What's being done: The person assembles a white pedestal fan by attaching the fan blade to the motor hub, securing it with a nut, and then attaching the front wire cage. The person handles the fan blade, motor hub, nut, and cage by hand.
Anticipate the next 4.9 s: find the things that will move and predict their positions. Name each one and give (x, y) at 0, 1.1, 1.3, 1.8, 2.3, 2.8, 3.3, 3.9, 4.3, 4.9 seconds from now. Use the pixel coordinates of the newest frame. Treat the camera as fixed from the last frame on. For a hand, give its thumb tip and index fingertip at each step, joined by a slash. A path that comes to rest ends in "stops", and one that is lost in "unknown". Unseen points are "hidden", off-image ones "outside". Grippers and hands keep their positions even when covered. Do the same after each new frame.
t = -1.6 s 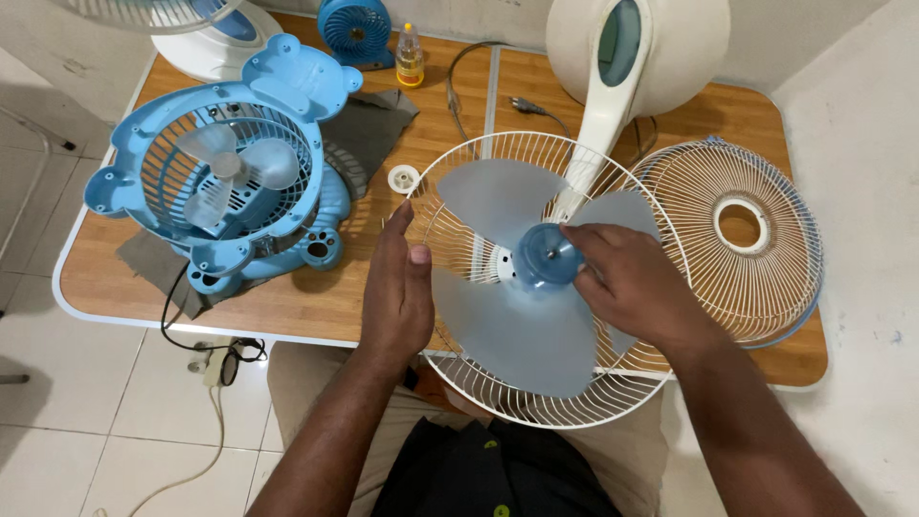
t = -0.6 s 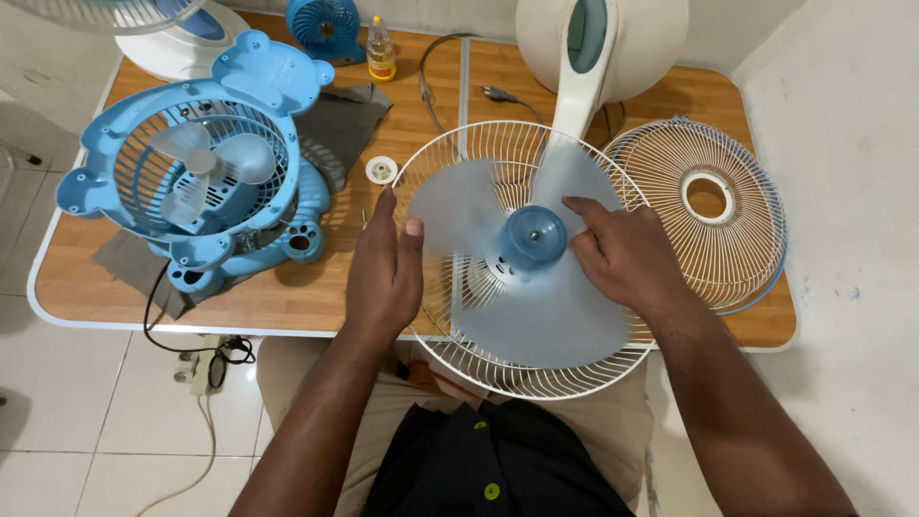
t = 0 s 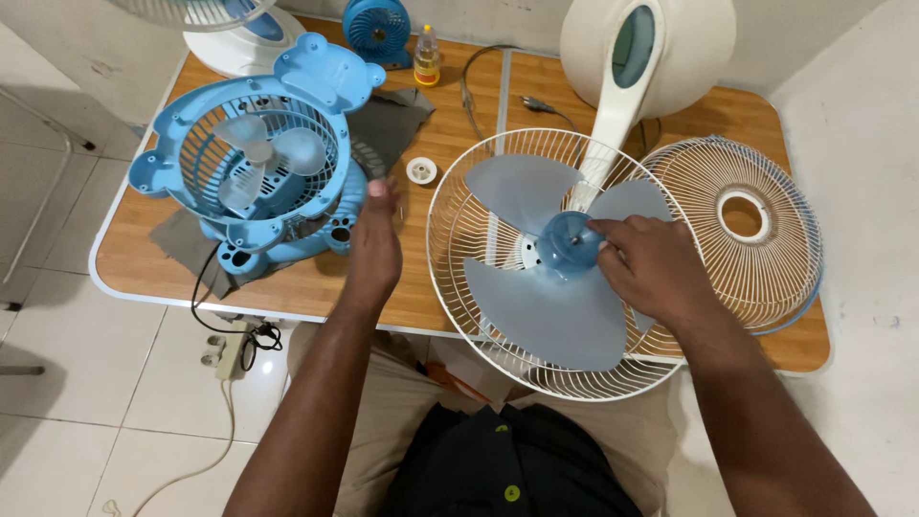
white round plastic blade nut: (421, 171) (427, 183) (408, 171) (473, 146) (584, 259) (613, 240) (607, 238) (573, 235) stops
left hand: (377, 186)/(395, 179) (425, 199)/(426, 188) (412, 179)/(405, 170) (471, 160)/(468, 141) (579, 257)/(573, 236) (574, 262)/(563, 210) (569, 283)/(546, 220) (570, 286)/(542, 228) stops
right hand: (604, 248)/(590, 227) (620, 259)/(612, 232) (617, 263)/(612, 238) (617, 273)/(614, 241) (586, 299)/(592, 235) (620, 254)/(610, 220) (617, 251)/(603, 217) (586, 252)/(570, 220) (569, 251)/(594, 234) (584, 249)/(582, 217)

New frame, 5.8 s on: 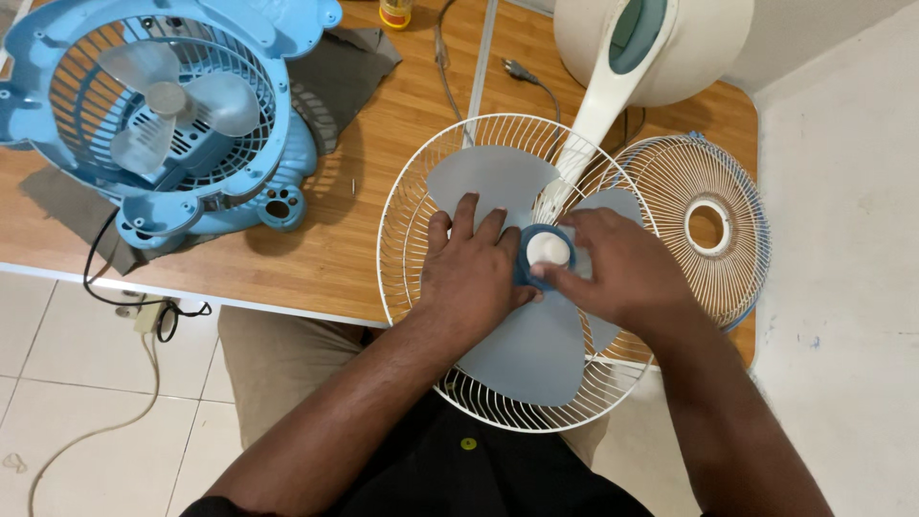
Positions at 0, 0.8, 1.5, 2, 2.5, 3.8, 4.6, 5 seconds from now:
right hand: (548, 273)/(557, 233) (547, 274)/(558, 234) (561, 279)/(537, 244) (566, 279)/(544, 242) (556, 278)/(542, 241) (537, 260)/(564, 250) (540, 263)/(557, 243) (541, 261)/(570, 249)

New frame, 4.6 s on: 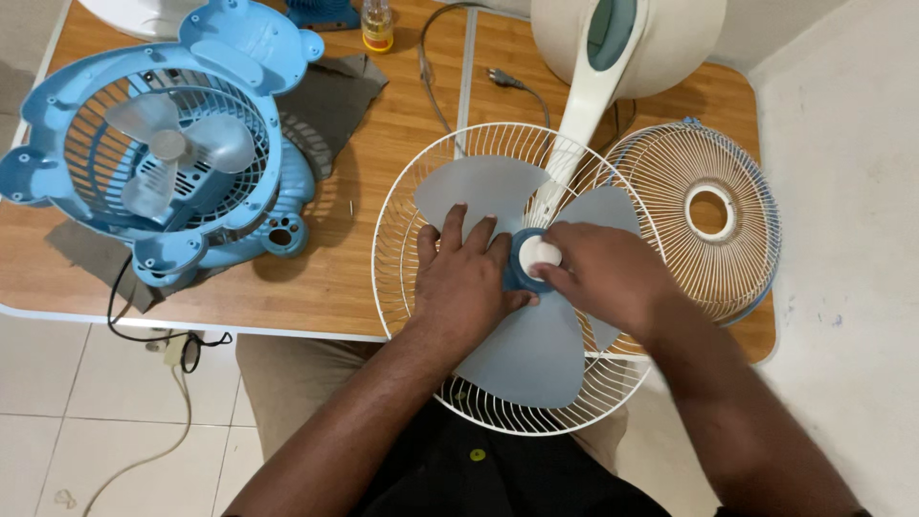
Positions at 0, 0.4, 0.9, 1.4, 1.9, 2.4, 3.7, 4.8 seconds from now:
white round plastic blade nut: (540, 257) (542, 256) (541, 257) (539, 255) (538, 256) (538, 256) (572, 253) (537, 253)
right hand: (528, 263)/(546, 241) (530, 261)/(560, 247) (539, 266)/(561, 246) (541, 272)/(555, 247) (540, 269)/(551, 248) (533, 256)/(561, 249) (594, 238)/(569, 250) (551, 272)/(533, 240)

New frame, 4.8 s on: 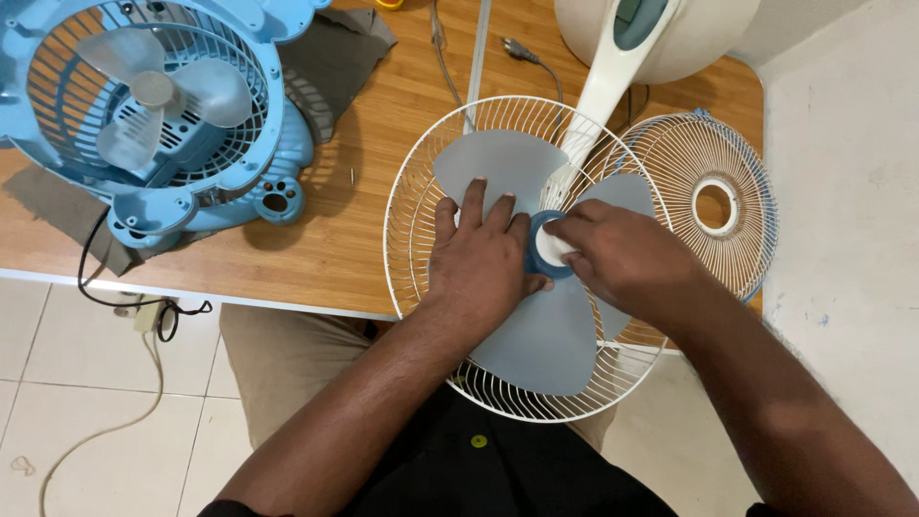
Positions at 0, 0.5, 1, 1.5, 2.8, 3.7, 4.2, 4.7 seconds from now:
white round plastic blade nut: (556, 243) (559, 242) (562, 242) (563, 243) (563, 243) (569, 240) (582, 245) (582, 245)
left hand: (544, 290)/(518, 219) (543, 292)/(518, 219) (543, 291)/(517, 220) (543, 292)/(518, 220) (540, 291)/(528, 205) (529, 287)/(534, 259) (535, 282)/(541, 202) (536, 320)/(531, 239)
right hand: (570, 263)/(553, 229) (556, 259)/(570, 233) (557, 258)/(578, 234) (555, 261)/(567, 234) (557, 268)/(564, 197) (557, 278)/(580, 180) (553, 316)/(571, 245) (555, 290)/(565, 205)

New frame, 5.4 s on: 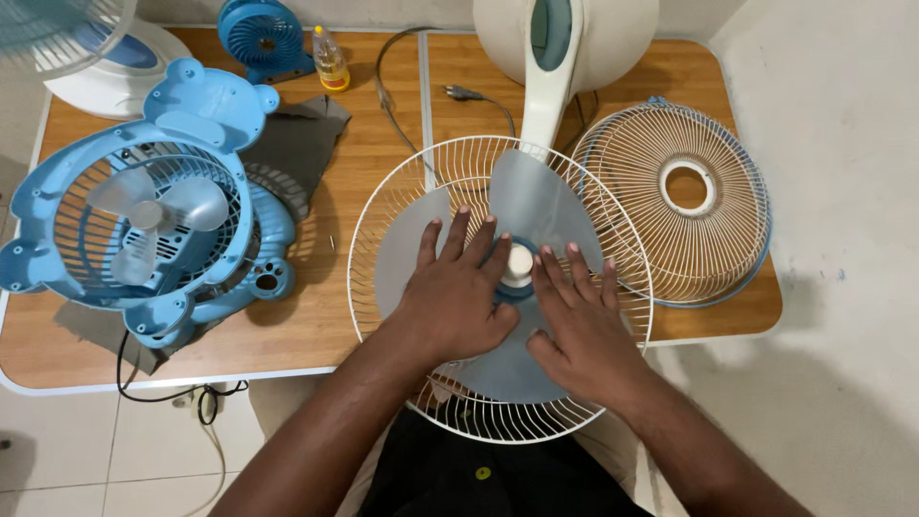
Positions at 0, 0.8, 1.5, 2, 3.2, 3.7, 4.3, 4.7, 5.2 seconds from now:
left hand: (505, 310)/(499, 235) (509, 290)/(502, 221) (501, 322)/(497, 242) (501, 306)/(488, 224) (511, 351)/(500, 265) (500, 297)/(496, 231) (499, 312)/(499, 255) (530, 347)/(484, 256) (580, 420)/(488, 280)
right hand: (536, 336)/(540, 262) (556, 332)/(556, 242) (529, 331)/(557, 218) (550, 322)/(577, 215) (537, 316)/(532, 201) (537, 296)/(554, 239) (523, 297)/(530, 260) (510, 278)/(514, 247) (504, 279)/(520, 256)

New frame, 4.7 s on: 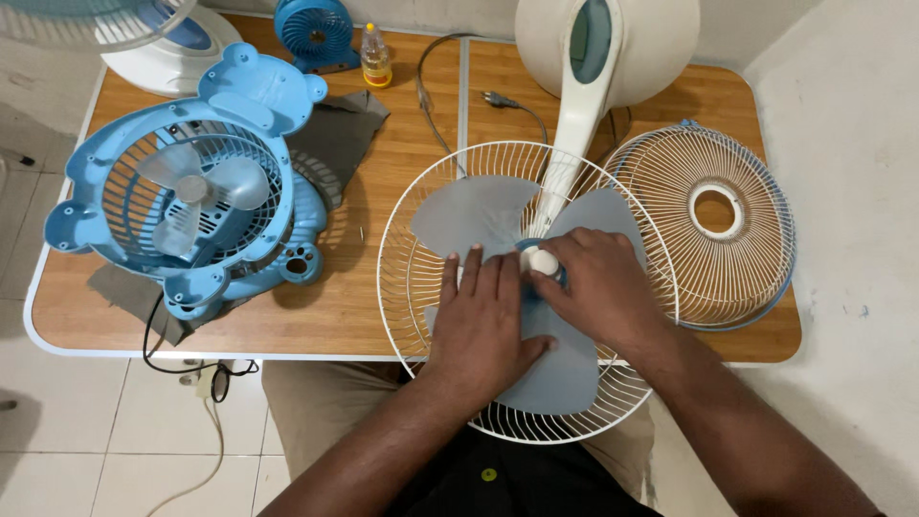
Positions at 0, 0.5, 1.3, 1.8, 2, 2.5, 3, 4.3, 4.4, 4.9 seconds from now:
left hand: (551, 349)/(513, 256) (597, 424)/(515, 279) (478, 410)/(481, 293) (531, 377)/(486, 276) (529, 333)/(498, 272) (494, 312)/(468, 255) (486, 301)/(461, 239) (494, 285)/(475, 229) (496, 287)/(483, 231) (490, 290)/(487, 230)
right hand: (536, 279)/(541, 250) (531, 279)/(547, 259) (529, 284)/(546, 261) (526, 274)/(556, 258) (524, 267)/(567, 260) (519, 275)/(558, 262) (520, 277)/(536, 246) (518, 271)/(550, 245) (520, 272)/(556, 250) (524, 286)/(541, 252)

